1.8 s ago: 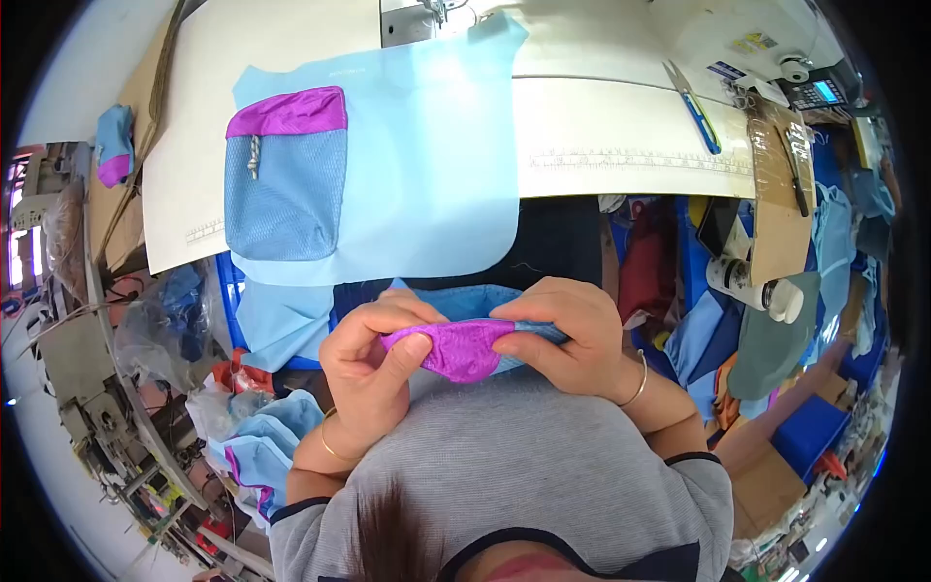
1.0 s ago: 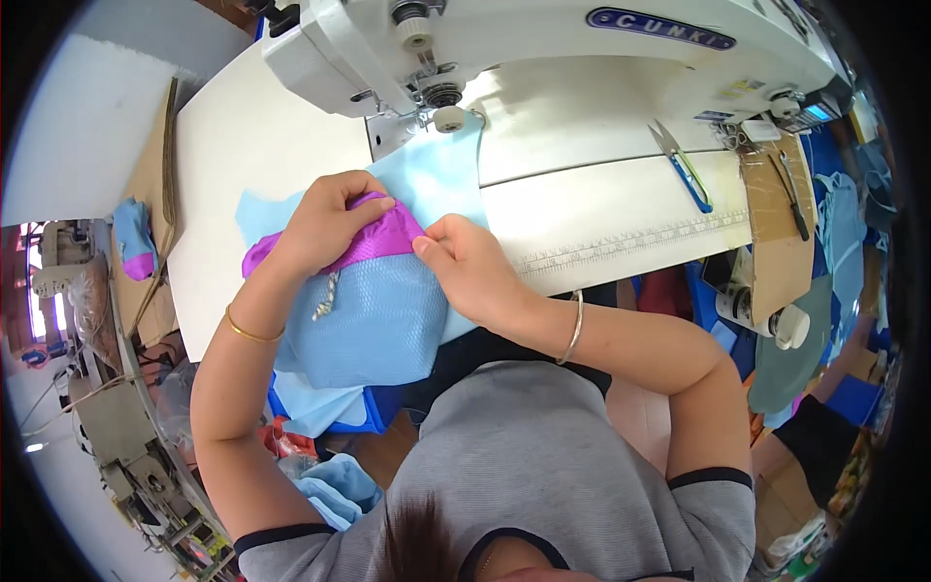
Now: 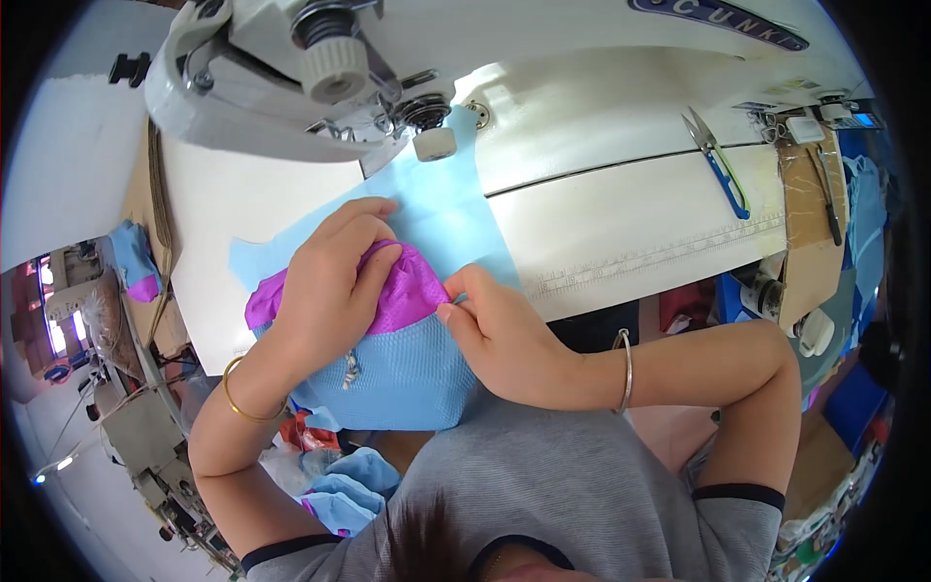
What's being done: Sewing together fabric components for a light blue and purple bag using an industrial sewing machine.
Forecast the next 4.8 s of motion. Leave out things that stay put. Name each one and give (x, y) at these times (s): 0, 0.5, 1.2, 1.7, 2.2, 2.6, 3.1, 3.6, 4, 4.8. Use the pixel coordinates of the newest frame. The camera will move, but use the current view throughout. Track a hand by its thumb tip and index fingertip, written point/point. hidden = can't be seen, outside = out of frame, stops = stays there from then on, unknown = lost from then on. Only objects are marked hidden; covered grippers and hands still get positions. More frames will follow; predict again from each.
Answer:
blue mesh pocket piece with purple top: (387, 340) (379, 303) (389, 299) (390, 295) (394, 291) (389, 289) (386, 290) (383, 289) (364, 261) (353, 255)
light blue fabric panel with sewn-on pocket: (381, 276) (368, 277) (370, 271) (368, 273) (369, 271) (370, 271) (371, 275) (377, 278) (365, 260) (360, 260)
left hand: (388, 251)/(389, 242) (423, 199)/(419, 189) (431, 220)/(428, 206) (428, 195)/(419, 197) (445, 189)/(430, 180) (432, 191)/(436, 187) (442, 250)/(456, 211) (457, 258)/(457, 210) (438, 244)/(448, 197) (421, 232)/(437, 186)
right hand: (442, 307)/(451, 300) (451, 263)/(460, 261) (462, 259)/(471, 265) (463, 259)/(472, 261) (463, 260)/(475, 270) (465, 252)/(474, 267) (463, 249)/(473, 261) (499, 222)/(495, 205) (475, 193)/(467, 170) (478, 272)/(465, 225)

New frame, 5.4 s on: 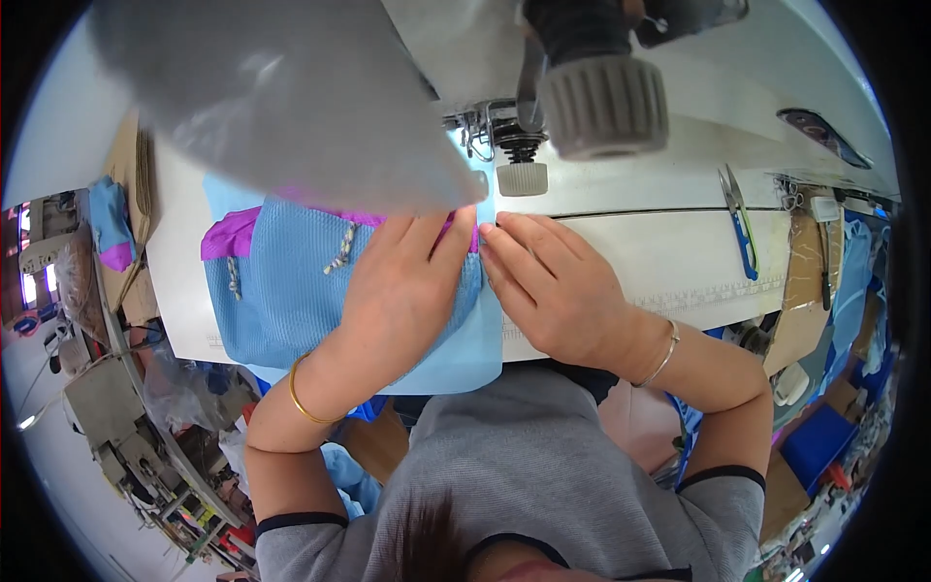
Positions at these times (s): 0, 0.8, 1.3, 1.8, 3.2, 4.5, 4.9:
blue mesh pocket piece with purple top: (364, 265) (363, 258) (358, 226) (368, 204) (356, 208) (363, 215) (365, 222)
light blue fabric panel with sewn-on pocket: (356, 262) (354, 259) (348, 242) (350, 228) (343, 227) (346, 233) (350, 235)
left hand: (440, 256)/(470, 208) (455, 253)/(468, 200) (449, 213)/(455, 168) (453, 192)/(454, 162) (454, 213)/(458, 172) (453, 214)/(464, 171) (459, 217)/(467, 175)
right hand: (507, 292)/(496, 249) (515, 269)/(506, 240) (538, 166)/(535, 162) (580, 143)/(524, 116) (471, 216)/(488, 241) (500, 211)/(517, 192) (510, 210)/(529, 202)

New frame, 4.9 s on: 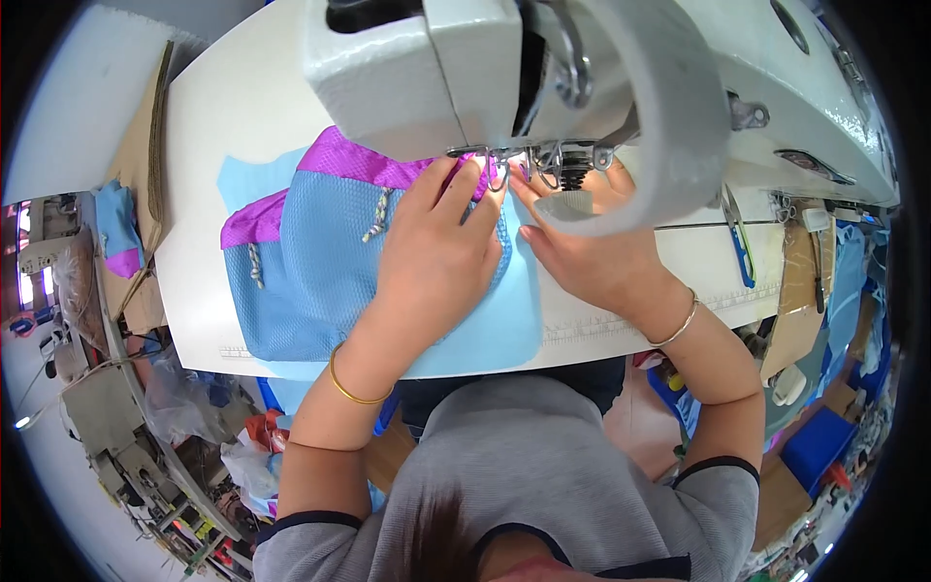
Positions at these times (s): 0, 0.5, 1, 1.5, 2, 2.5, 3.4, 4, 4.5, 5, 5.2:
blue mesh pocket piece with purple top: (393, 237) (394, 231) (393, 234) (390, 229) (387, 226) (388, 224) (384, 221) (377, 201) (376, 201) (386, 202) (386, 197)
light blue fabric panel with sewn-on pocket: (378, 250) (377, 249) (384, 248) (383, 247) (383, 246) (381, 242) (370, 240) (365, 225) (366, 227) (380, 229) (380, 235)
left hand: (484, 235)/(493, 195) (486, 226)/(493, 187) (457, 214)/(478, 181) (488, 234)/(491, 197) (469, 229)/(480, 188) (472, 236)/(484, 198) (492, 237)/(492, 196) (479, 210)/(479, 174) (474, 227)/(474, 190) (423, 281)/(436, 255) (421, 252)/(430, 224)
right hand: (531, 228)/(548, 221) (537, 219)/(546, 212) (495, 235)/(517, 251) (500, 243)/(501, 271) (494, 213)/(515, 236) (483, 207)/(484, 221) (518, 298)/(506, 252) (514, 271)/(501, 227) (513, 265)/(497, 218) (516, 249)/(504, 202) (503, 241)/(481, 207)

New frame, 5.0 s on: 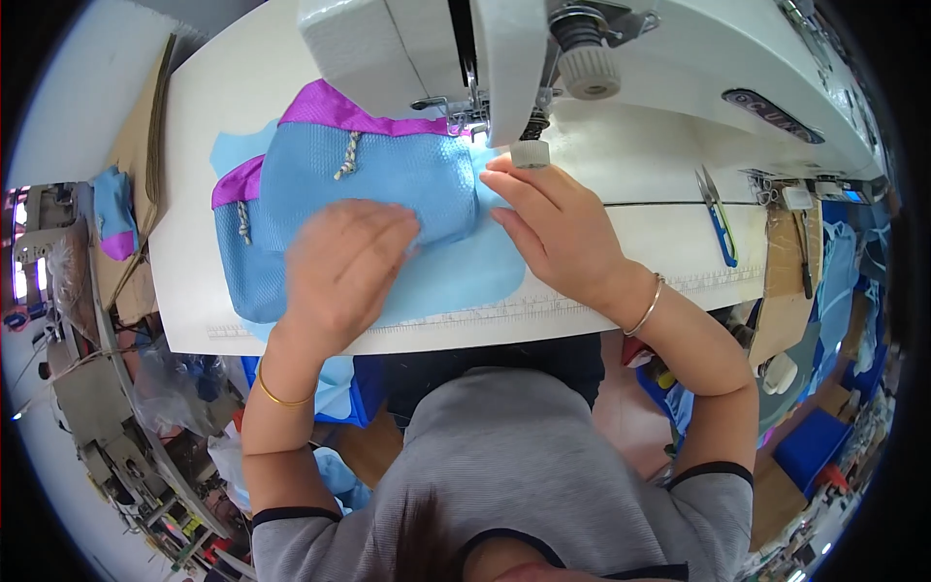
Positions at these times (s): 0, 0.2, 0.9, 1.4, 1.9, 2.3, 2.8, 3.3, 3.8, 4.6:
blue mesh pocket piece with purple top: (370, 178) (369, 170) (353, 189) (355, 191) (360, 200) (376, 202) (380, 218) (383, 219) (386, 220) (368, 209)
light blue fabric panel with sewn-on pocket: (364, 204) (363, 206) (357, 199) (356, 200) (359, 206) (370, 209) (376, 220) (377, 219) (378, 219) (361, 205)
left hand: (402, 252)/(414, 224) (400, 223)/(409, 192) (393, 250)/(415, 222) (403, 260)/(408, 236) (421, 262)/(409, 246) (440, 292)/(460, 276) (457, 303)/(475, 287) (464, 298)/(479, 283) (467, 302)/(479, 279) (442, 308)/(459, 285)
right hand: (494, 225)/(481, 178) (480, 216)/(458, 182) (453, 245)/(431, 221) (451, 248)/(432, 225) (458, 251)/(434, 232) (516, 304)/(500, 271) (518, 324)/(510, 295) (518, 325)/(510, 297) (514, 337)/(506, 297) (506, 345)/(491, 302)

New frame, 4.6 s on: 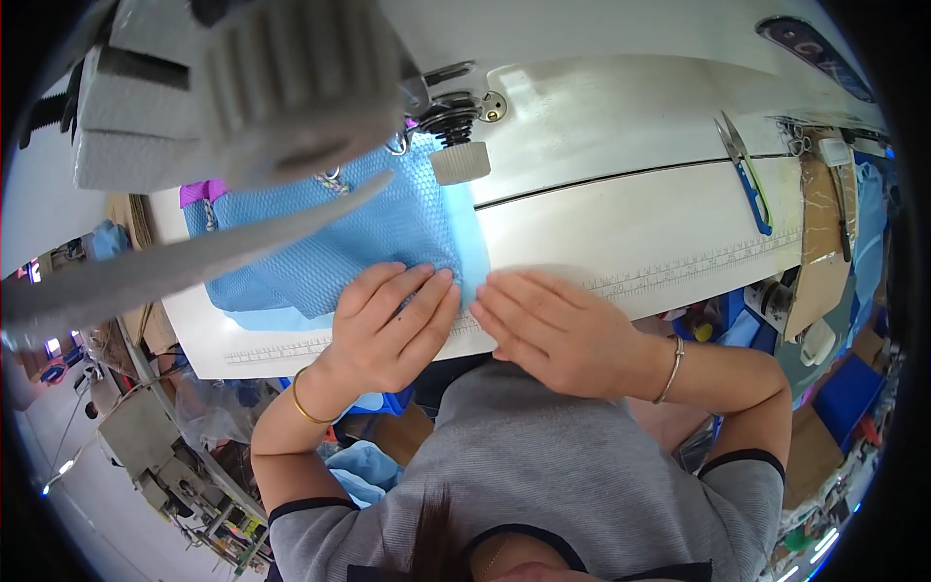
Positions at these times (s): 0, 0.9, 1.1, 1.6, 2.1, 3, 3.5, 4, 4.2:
blue mesh pocket piece with purple top: (337, 224) (346, 221) (342, 225) (346, 213) (348, 212) (349, 212) (346, 212) (347, 202) (343, 191)
light blue fabric panel with sewn-on pocket: (329, 221) (332, 217) (324, 218) (320, 201) (317, 196) (321, 203) (317, 200) (315, 192) (313, 186)
left hand: (435, 315)/(449, 289) (442, 317)/(454, 289) (443, 327)/(454, 292) (452, 212)/(445, 161) (461, 209)/(443, 154) (456, 210)/(437, 174) (453, 212)/(436, 162) (454, 202)/(436, 154) (448, 189)/(430, 150)
right hand: (512, 344)/(487, 302) (498, 328)/(468, 273) (491, 324)/(465, 264) (500, 323)/(473, 263) (504, 324)/(476, 264) (504, 301)/(478, 243) (505, 304)/(480, 244) (512, 291)/(483, 233) (509, 285)/(480, 224)

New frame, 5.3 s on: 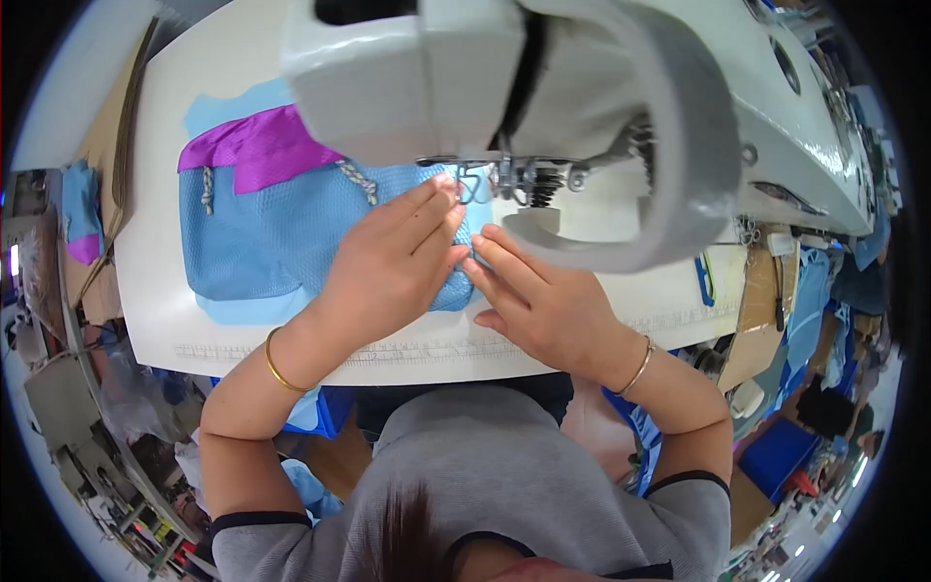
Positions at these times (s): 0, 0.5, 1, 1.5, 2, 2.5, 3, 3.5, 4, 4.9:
blue mesh pocket piece with purple top: (352, 215) (350, 184) (350, 174) (361, 198) (306, 210) (355, 193) (344, 180) (341, 204) (325, 205) (342, 204)
light blue fabric panel with sewn-on pocket: (329, 198) (323, 170) (321, 165) (313, 201) (261, 229) (285, 209) (315, 176) (293, 202) (276, 207) (282, 214)
left hand: (451, 255)/(455, 211) (451, 230)/(453, 191) (441, 274)/(446, 235) (442, 257)/(445, 234) (420, 247)/(445, 223) (426, 246)/(436, 227) (441, 241)/(447, 228) (431, 249)/(445, 232) (435, 238)/(450, 221) (428, 250)/(449, 229)
right hand: (488, 321)/(473, 266) (499, 301)/(478, 249) (478, 278)/(483, 243) (486, 278)/(490, 255) (484, 277)/(489, 260) (485, 282)/(490, 256) (487, 272)/(483, 247) (488, 276)/(489, 252) (481, 272)/(487, 260) (486, 272)/(484, 250)

